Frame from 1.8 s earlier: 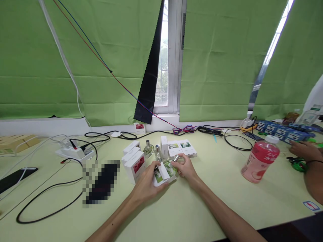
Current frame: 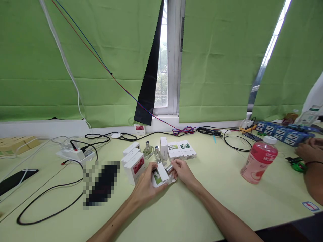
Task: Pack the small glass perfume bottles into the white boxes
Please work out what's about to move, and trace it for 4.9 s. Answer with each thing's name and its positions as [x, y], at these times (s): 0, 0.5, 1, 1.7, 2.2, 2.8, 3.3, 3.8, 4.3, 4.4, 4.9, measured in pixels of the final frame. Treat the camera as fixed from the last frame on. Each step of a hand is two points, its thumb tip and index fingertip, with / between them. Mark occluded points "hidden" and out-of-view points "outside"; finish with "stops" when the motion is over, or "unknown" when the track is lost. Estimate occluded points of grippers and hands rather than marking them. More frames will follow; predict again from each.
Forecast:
left hand: [166, 183]/[159, 170] [166, 183]/[160, 169] [167, 183]/[160, 169] [167, 183]/[160, 168] [166, 183]/[160, 168] [166, 183]/[160, 169] [167, 183]/[160, 168] [166, 183]/[158, 168] [166, 180]/[157, 165] [165, 178]/[157, 163] [160, 174]/[157, 160]
right hand: [170, 159]/[172, 169] [169, 160]/[171, 169] [166, 163]/[170, 171] [165, 166]/[165, 173] [165, 167]/[165, 174] [166, 168]/[170, 176] [165, 167]/[165, 171] [167, 165]/[168, 163] [173, 166]/[172, 160] [174, 165]/[172, 158] [173, 161]/[174, 155]

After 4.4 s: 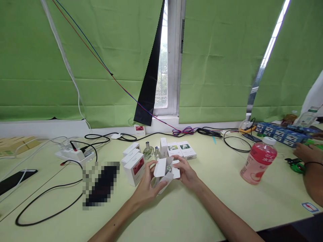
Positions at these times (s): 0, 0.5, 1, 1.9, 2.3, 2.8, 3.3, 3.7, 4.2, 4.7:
white perfume box with green picture: [164, 175] [164, 171] stops
left hand: [165, 179]/[157, 164] [160, 174]/[157, 161] [157, 174]/[159, 166] [156, 173]/[160, 164] [159, 171]/[156, 170] [159, 169]/[155, 169] [157, 167]/[154, 170] [156, 167]/[154, 164] [157, 168]/[158, 162] [158, 168]/[161, 164]
right hand: [174, 166]/[172, 158] [173, 161]/[174, 155] [172, 161]/[173, 155] [169, 163]/[168, 154] [169, 164]/[166, 152] [170, 164]/[168, 154] [172, 161]/[172, 155] [172, 158]/[172, 157] stops

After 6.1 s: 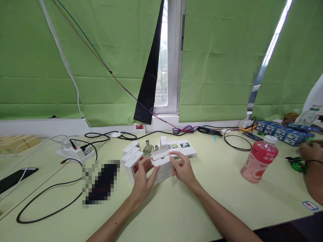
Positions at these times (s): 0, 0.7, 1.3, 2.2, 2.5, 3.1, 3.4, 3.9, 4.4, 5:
left hand: [157, 166]/[152, 160] [157, 167]/[156, 164] [156, 167]/[159, 165] [156, 167]/[159, 162] [157, 167]/[159, 165] [155, 165]/[157, 163] [155, 165]/[155, 159] [155, 166]/[159, 161] stops
right hand: [170, 157]/[168, 155] [172, 157]/[168, 155] [172, 156]/[171, 157] [172, 156]/[170, 160] [172, 156]/[170, 161] [171, 157]/[173, 160] [171, 158]/[174, 157] [171, 159]/[168, 156] stops

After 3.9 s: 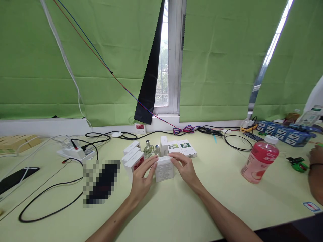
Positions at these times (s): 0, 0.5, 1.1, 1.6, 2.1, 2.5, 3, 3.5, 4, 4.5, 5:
white perfume box with green picture: [165, 169] [165, 168] [164, 168] [164, 168] [165, 169] [164, 169] [164, 170] [163, 172] [164, 171] [168, 165] [173, 161]
left hand: [156, 166]/[159, 160] [156, 166]/[160, 161] [158, 168]/[161, 160] [159, 168]/[162, 161] [159, 168]/[163, 161] [160, 168]/[164, 162] [161, 170]/[164, 163] [164, 177]/[167, 165] [166, 178]/[165, 161] [166, 180]/[160, 157] [166, 181]/[165, 162]
right hand: [171, 159]/[168, 156] [172, 158]/[168, 158] [172, 157]/[168, 157] [172, 158]/[168, 157] [171, 158]/[168, 157] [171, 158]/[168, 157] [172, 158]/[167, 155] [168, 162]/[167, 154] [168, 163]/[165, 155] [162, 172]/[166, 152] [174, 159]/[172, 150]

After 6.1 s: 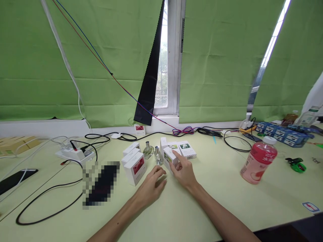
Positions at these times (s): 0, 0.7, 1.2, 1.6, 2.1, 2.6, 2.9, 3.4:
flat white box with light green flower picture: [174, 147] [174, 147] [174, 147] [174, 147] [173, 149] [174, 150] [174, 152] [174, 155]
left hand: [165, 179]/[167, 178] [165, 179]/[169, 178] [164, 178]/[169, 175] [164, 178]/[167, 175] [163, 177]/[166, 178] [162, 174]/[164, 176] stops
right hand: [171, 163]/[172, 151] [164, 165]/[164, 152] [166, 163]/[169, 149] [173, 159]/[171, 152] [172, 162]/[170, 154] [174, 161]/[172, 162] [174, 160]/[173, 155] [173, 162]/[174, 165]

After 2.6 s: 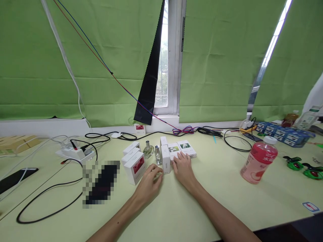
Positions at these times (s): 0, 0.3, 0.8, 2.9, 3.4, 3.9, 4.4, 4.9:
flat white box with light green flower picture: [174, 150] [174, 151] [174, 155] [175, 180] [169, 182] stops
flat white box with dark green flower picture: [187, 149] [187, 149] [187, 149] hidden [184, 203] [184, 205] stops
left hand: [162, 173]/[164, 175] [162, 173]/[164, 175] [162, 174]/[164, 175] [170, 189]/[166, 192] [169, 189]/[160, 190] [177, 221]/[187, 195] [178, 218]/[186, 196] [178, 213]/[186, 195]
right hand: [174, 161]/[172, 161] [174, 159]/[173, 155] [173, 161]/[174, 165] unknown

